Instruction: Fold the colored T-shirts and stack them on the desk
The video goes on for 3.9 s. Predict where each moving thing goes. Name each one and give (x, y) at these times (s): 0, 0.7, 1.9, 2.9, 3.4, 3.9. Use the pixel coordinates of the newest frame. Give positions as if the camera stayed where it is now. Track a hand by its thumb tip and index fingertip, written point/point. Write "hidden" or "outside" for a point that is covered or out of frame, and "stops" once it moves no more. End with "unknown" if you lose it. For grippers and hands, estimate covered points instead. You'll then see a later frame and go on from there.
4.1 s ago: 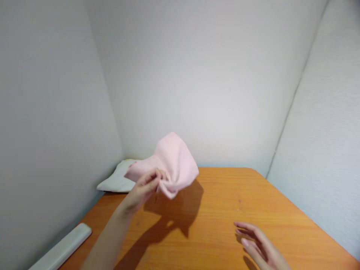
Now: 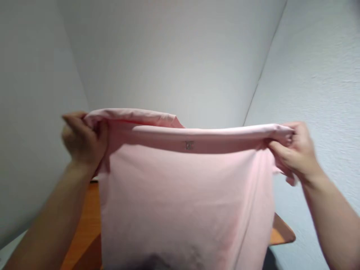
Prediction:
pink T-shirt: (186, 195) (178, 205) (180, 192) (185, 202) (187, 203) (188, 203)
left hand: (109, 120)/(92, 116) (163, 176)/(157, 170) (165, 167)/(162, 161) (171, 200)/(165, 187) (163, 205)/(158, 190) (162, 206)/(158, 192)
right hand: (260, 137)/(266, 127) (193, 174)/(195, 168) unknown

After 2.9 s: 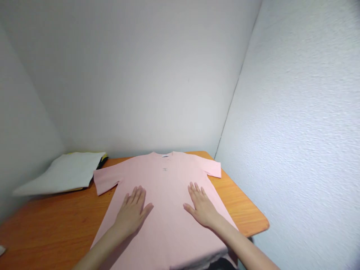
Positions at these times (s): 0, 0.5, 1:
left hand: (151, 206)/(145, 191) (141, 213)/(136, 196) (141, 214)/(137, 197)
right hand: (185, 206)/(189, 187) (202, 211)/(204, 193) (206, 212)/(206, 194)

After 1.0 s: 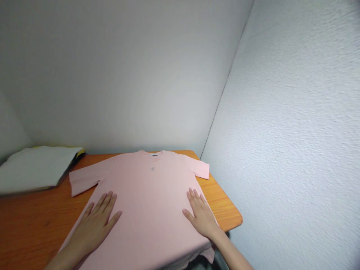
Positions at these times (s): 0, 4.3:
pink T-shirt: (149, 206) (131, 226)
right hand: (185, 211)/(188, 193) (140, 171)/(144, 163)

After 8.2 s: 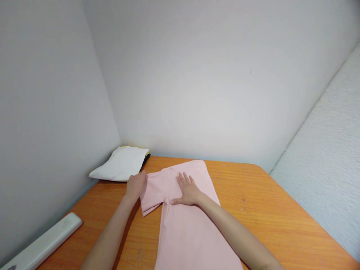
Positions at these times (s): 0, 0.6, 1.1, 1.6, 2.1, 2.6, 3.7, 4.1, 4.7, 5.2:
pink T-shirt: (188, 216) (194, 222) (195, 233) (194, 236) (193, 234) (184, 218) (182, 231) (182, 237) (184, 236) (188, 257)
left hand: (147, 176)/(146, 177) (199, 164)/(195, 164) (175, 210)/(181, 191) (171, 208)/(180, 195) (171, 209)/(180, 197) (164, 202)/(172, 191) (162, 196)/(164, 187) (173, 219)/(172, 201) (172, 222)/(172, 203) outside

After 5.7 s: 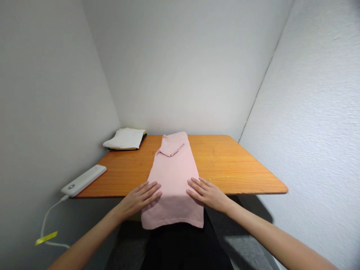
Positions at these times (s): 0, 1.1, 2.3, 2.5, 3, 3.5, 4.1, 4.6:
pink T-shirt: (173, 176) (180, 174) (177, 167) (175, 168) (175, 168) (176, 166) (197, 170) (238, 163)
right hand: (198, 196)/(187, 193) (219, 183)/(213, 181) (178, 158)/(184, 149) (175, 161)/(182, 153) (176, 161)/(182, 153) (171, 176)/(173, 164) (203, 177)/(201, 165) (243, 173)/(242, 163)

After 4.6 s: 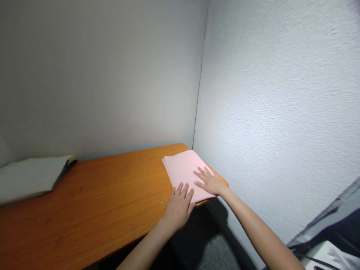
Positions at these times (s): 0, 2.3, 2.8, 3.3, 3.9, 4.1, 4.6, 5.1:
pink T-shirt: (188, 175) (200, 175) stops
white T-shirt: (31, 177) (31, 177) (66, 186) (107, 196) (118, 207) (106, 215) (96, 243) (90, 246)
left hand: (194, 204)/(194, 191) (66, 185)/(51, 178) unknown

